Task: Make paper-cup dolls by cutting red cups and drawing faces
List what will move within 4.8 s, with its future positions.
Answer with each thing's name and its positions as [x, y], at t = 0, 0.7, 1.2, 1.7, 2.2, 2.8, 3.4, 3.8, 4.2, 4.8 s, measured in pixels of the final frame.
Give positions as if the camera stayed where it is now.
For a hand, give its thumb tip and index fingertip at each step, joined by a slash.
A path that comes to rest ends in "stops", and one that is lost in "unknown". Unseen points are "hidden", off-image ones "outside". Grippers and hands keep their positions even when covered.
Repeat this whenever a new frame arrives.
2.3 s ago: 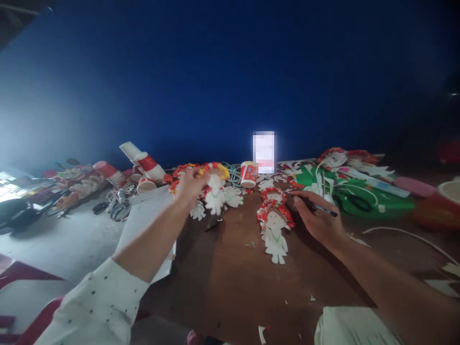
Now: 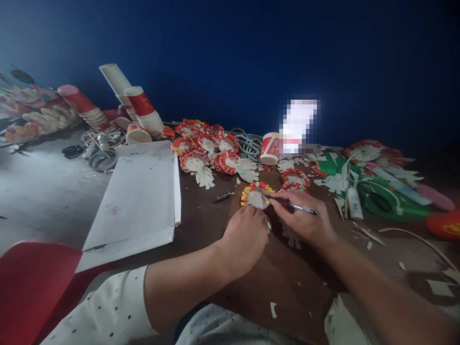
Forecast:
black and clear pen: [293, 205] [293, 206] [293, 206] [293, 206] [293, 206] [291, 206] [286, 209] stops
right hand: [274, 201]/[271, 196] [273, 202]/[270, 197] [273, 202]/[270, 198] [273, 201]/[270, 198] [274, 202]/[270, 198] [273, 202]/[270, 198] [269, 204]/[264, 199] stops

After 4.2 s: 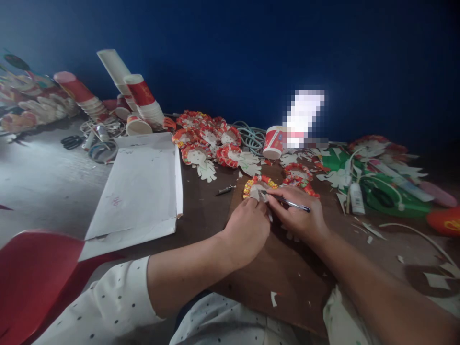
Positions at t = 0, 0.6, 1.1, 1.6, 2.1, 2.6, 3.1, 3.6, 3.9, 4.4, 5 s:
black and clear pen: [287, 202] [286, 202] [285, 201] [295, 201] [328, 194] [344, 187] [313, 210] [294, 200] [289, 200] stops
left hand: [264, 222]/[264, 215] [264, 221]/[264, 215] [264, 221]/[264, 215] [265, 222]/[263, 220] [270, 215]/[269, 211] [252, 188]/[248, 173] [255, 193]/[250, 176] stops
right hand: [271, 197]/[266, 193] [270, 197]/[265, 193] [270, 197]/[265, 193] [276, 195]/[272, 189] [304, 185]/[300, 176] [330, 176]/[321, 165] [296, 199]/[294, 190] [281, 199]/[275, 194] [278, 199]/[273, 194] stops

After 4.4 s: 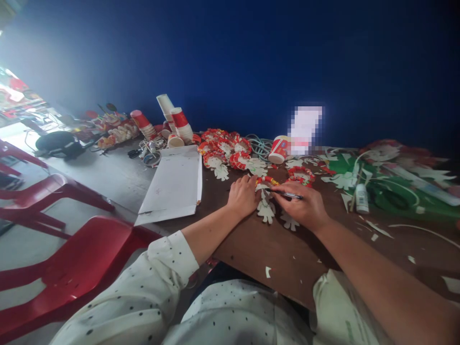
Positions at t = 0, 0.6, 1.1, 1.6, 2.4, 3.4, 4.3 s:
paper doll with yellow and red hair: [265, 198] [265, 198] [265, 198] [260, 197] [296, 194] [290, 199] [273, 191]
black and clear pen: [285, 194] [285, 194] [296, 192] [340, 180] [331, 182] [321, 171] [327, 174]
paper doll with red hair and green necklace: [290, 218] [290, 218] [290, 218] [290, 218] hidden [288, 213] [272, 206]
left hand: [260, 190]/[257, 177] [260, 190]/[257, 177] [260, 190]/[258, 177] [254, 184]/[255, 172] [291, 181]/[292, 169] [300, 184]/[294, 173] [282, 175]/[278, 168]
right hand: [276, 192]/[271, 188] [275, 192]/[271, 188] [282, 188]/[279, 184] [326, 172]/[322, 164] [322, 176]/[323, 175] [311, 174]/[315, 169] [313, 173]/[318, 168]

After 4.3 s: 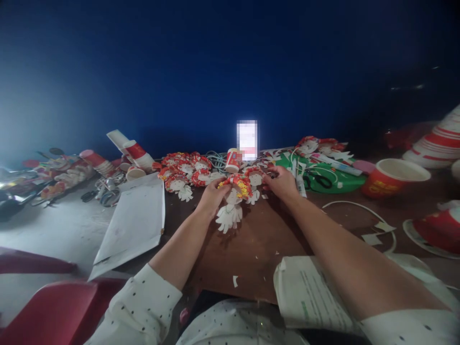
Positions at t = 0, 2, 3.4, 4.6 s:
paper doll with yellow and red hair: [233, 199] [174, 154] [176, 160] [176, 160]
left hand: [232, 184]/[231, 178] [173, 144]/[155, 140] [239, 173]/[238, 167] [240, 169]/[238, 163]
right hand: [261, 176]/[265, 170] [266, 175]/[268, 173] [261, 183]/[268, 181] [255, 183]/[256, 184]

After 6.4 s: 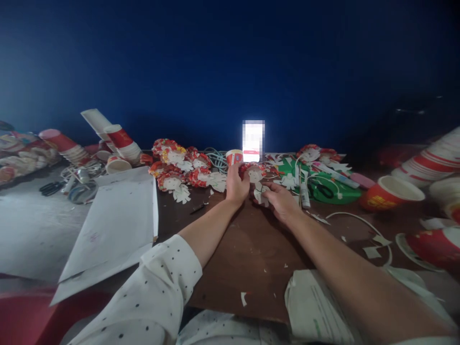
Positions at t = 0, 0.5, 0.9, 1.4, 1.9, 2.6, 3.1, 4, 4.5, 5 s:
paper doll with red hair: [256, 183] [258, 183] [258, 182] [258, 183] [259, 183] [270, 178] [269, 177] [267, 180] [266, 181] [263, 182]
left hand: [246, 172]/[245, 163] [248, 171]/[247, 163] [250, 172]/[249, 163] [250, 173]/[250, 164] [250, 172]/[250, 164] [257, 170]/[251, 161] [266, 179]/[262, 180] [264, 180]/[260, 181] stops
right hand: [261, 195]/[259, 183] [261, 193]/[260, 181] [260, 193]/[259, 182] [259, 192]/[258, 183] [257, 185]/[259, 184] [268, 178]/[271, 178] [267, 178]/[269, 178] [266, 181]/[269, 180] stops

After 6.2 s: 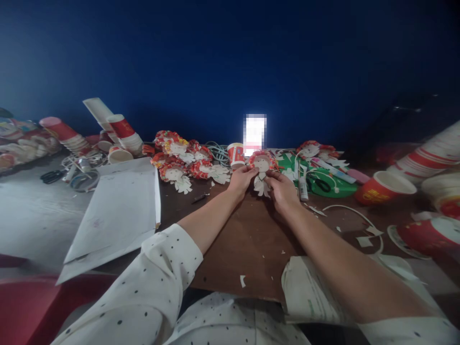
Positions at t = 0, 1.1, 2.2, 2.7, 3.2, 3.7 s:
paper doll with red hair: [262, 172] [262, 174] [261, 180] stops
small white glue bottle: [303, 188] [303, 188] [306, 189] [284, 177] [289, 171] [287, 173]
left hand: [260, 167]/[256, 170] [260, 170]/[257, 172] [265, 176]/[262, 178] unknown
right hand: [264, 178]/[266, 172] [265, 179]/[266, 175] [299, 182]/[307, 179] [284, 171]/[275, 167] [276, 171]/[276, 166] [274, 173]/[275, 170]

